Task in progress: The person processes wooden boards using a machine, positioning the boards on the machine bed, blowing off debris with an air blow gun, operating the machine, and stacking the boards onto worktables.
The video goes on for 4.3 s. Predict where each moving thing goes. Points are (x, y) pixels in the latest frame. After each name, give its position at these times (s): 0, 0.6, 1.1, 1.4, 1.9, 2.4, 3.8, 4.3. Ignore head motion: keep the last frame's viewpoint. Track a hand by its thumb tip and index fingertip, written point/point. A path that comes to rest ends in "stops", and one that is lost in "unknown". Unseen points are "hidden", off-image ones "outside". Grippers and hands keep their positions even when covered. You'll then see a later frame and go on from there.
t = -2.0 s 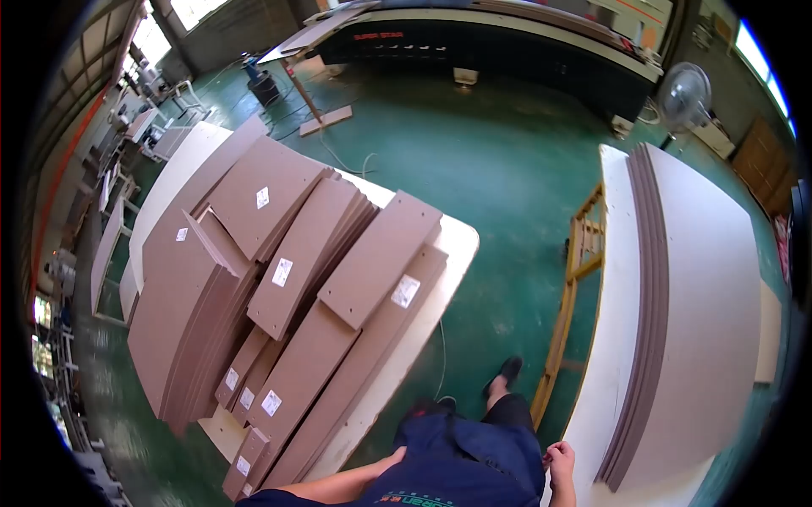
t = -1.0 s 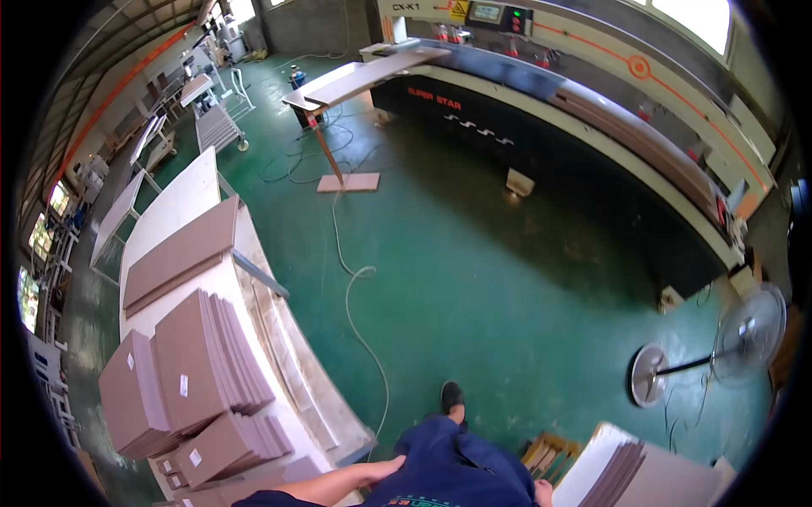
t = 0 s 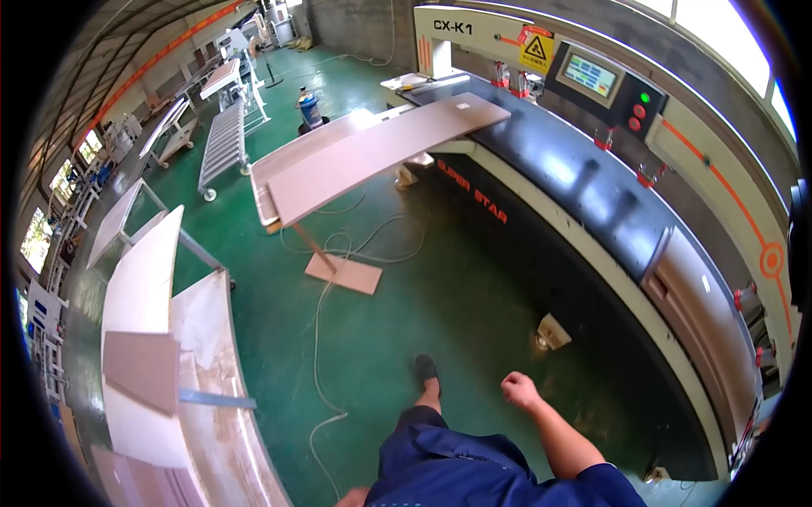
long pinkish-brown board with label: (381, 150) (401, 145) (418, 139) (426, 139) (415, 166) (392, 196) (431, 173) (487, 183)
left hand: (370, 487)/(370, 494) (356, 177)/(344, 175) (363, 177)/(345, 175) (352, 188)/(334, 187) (348, 188)/(347, 200) (304, 210)/(284, 222) (373, 238)/(373, 247) (412, 186)/(418, 202)
right hand: (504, 386)/(502, 387) (519, 172)/(520, 173) (495, 110)/(500, 108) (502, 117)/(507, 113) (493, 119)/(496, 113) (527, 138)/(535, 134) (444, 175)/(442, 186) (517, 213)/(515, 222)

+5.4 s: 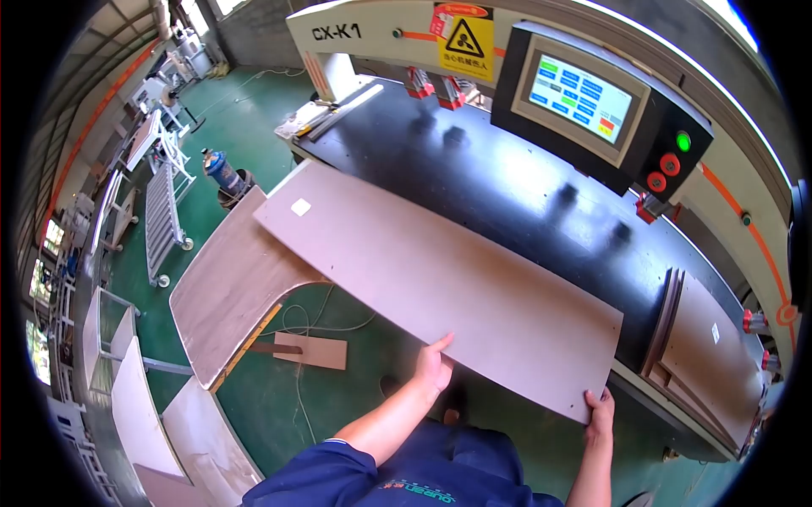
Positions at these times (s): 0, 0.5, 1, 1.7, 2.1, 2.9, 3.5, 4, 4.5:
long pinkish-brown board with label: (444, 285) (394, 274) (370, 227) (345, 209) (351, 204) (348, 213) (317, 234) stops
left hand: (449, 334)/(455, 328) (438, 310)/(451, 305) (239, 293)/(218, 293) (261, 302)/(235, 315) (264, 301)/(244, 315) (250, 305)/(248, 326) (322, 293)/(324, 294) (347, 477)/(348, 484) outside
right hand: (586, 393)/(590, 382) (528, 317)/(535, 310) (454, 220)/(483, 201) (416, 166)/(429, 153) (416, 163)/(430, 150) (441, 202)/(447, 190) (479, 340)/(482, 338) (512, 410)/(512, 413) (418, 436)/(419, 435)

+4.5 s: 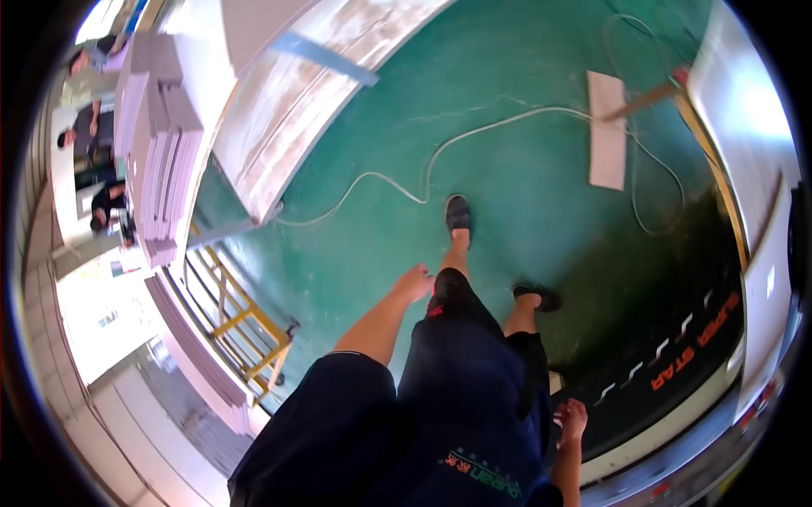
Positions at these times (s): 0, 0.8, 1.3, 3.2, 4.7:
air blow gun with hose: (425, 190) (389, 258) (432, 364) hidden (567, 414)
left hand: (432, 278)/(424, 272) (373, 262)/(367, 267) (408, 367)/(416, 373) unknown
right hand: (570, 404)/(568, 400) (547, 345)/(548, 338) (493, 306)/(489, 301) unknown

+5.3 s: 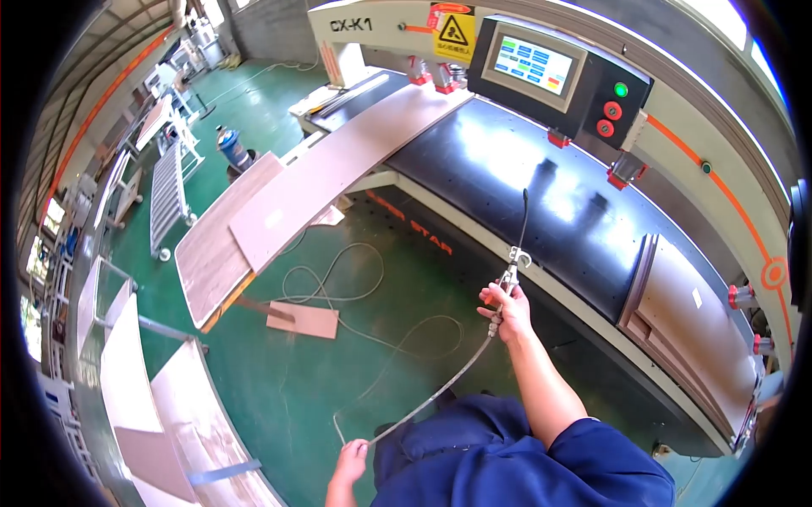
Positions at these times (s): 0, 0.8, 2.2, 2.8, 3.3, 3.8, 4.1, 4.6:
long pinkish-brown board with label: (343, 155) (343, 170) (338, 173) (339, 175) (343, 173) (341, 170) (346, 164) (347, 161)
air blow gun with hose: (510, 273) (397, 105) (378, 54) (414, 132) (434, 152) (398, 184) (443, 233) (471, 377)
left hand: (365, 447)/(366, 445) (254, 261)/(246, 255) (253, 261)/(244, 248) (255, 272)/(245, 248) (254, 271)/(246, 249) (256, 275)/(248, 252) (264, 272)/(250, 254) (267, 269)/(252, 255)
right hand: (493, 285)/(495, 284) (392, 103)/(393, 114) (374, 57)/(372, 67) (407, 134)/(407, 150) (427, 154)/(426, 171) (393, 187)/(395, 204) (434, 237)/(432, 256) (464, 384)/(462, 397)

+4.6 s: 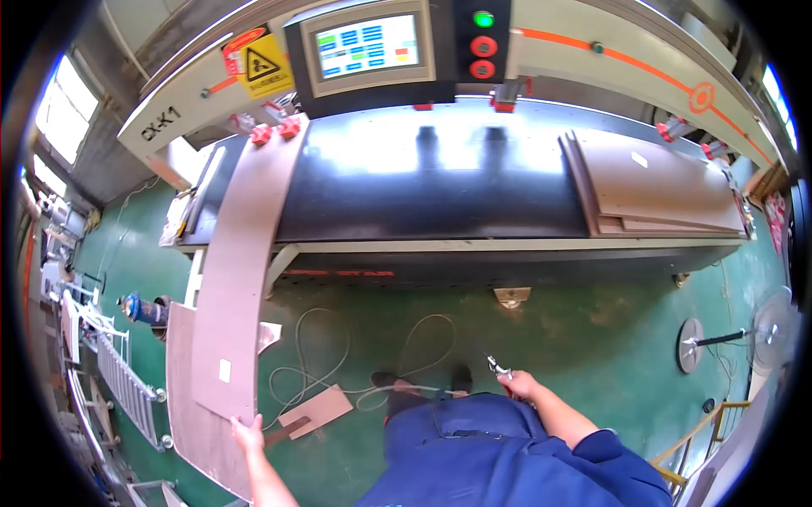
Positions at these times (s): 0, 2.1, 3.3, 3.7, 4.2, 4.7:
long pinkish-brown board with label: (241, 260) (230, 257) (238, 264) (239, 264) (241, 272) (244, 276)
air blow gun with hose: (499, 369) (499, 381) (481, 358) (409, 300) (376, 290) (357, 283)
right hand: (498, 380)/(505, 389) (507, 396)/(513, 390) (496, 379)/(498, 377) (446, 338)/(414, 317) (387, 296)/(381, 317) (367, 289)/(364, 310)

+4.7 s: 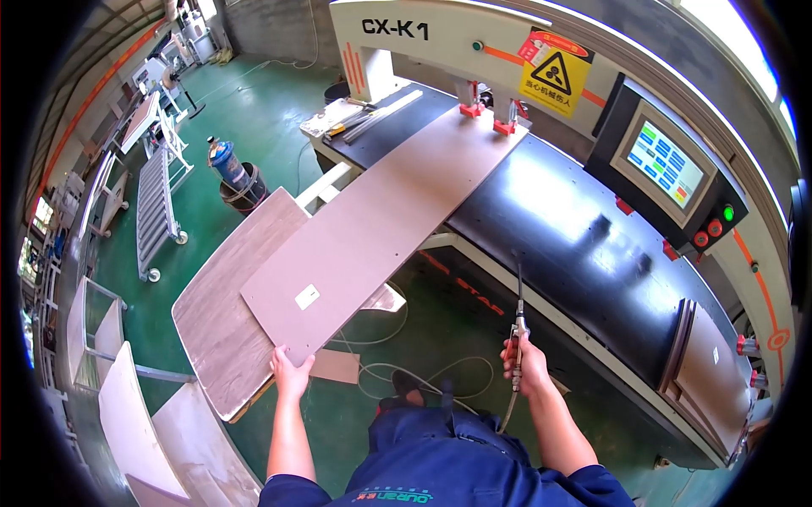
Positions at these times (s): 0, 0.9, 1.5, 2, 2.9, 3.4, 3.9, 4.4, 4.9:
long pinkish-brown board with label: (378, 222) (361, 284) (294, 348) (292, 387) (239, 500) outside outside outside hidden
air blow gun with hose: (519, 323) (487, 297) (504, 222) (460, 244) (325, 442) outside (244, 502) (308, 468) (522, 451)
left hand: (307, 359)/(283, 350) (260, 396)/(275, 386) (266, 416)/(272, 400) (275, 452)/(280, 436) outside outside outside outside (308, 506)/outside
right hand: (525, 334)/(507, 347) (474, 311)/(476, 314) (489, 240)/(496, 244) (463, 267)/(465, 266) (333, 453)/(341, 461) outside outside (318, 489)/(321, 487) (504, 455)/(504, 459)

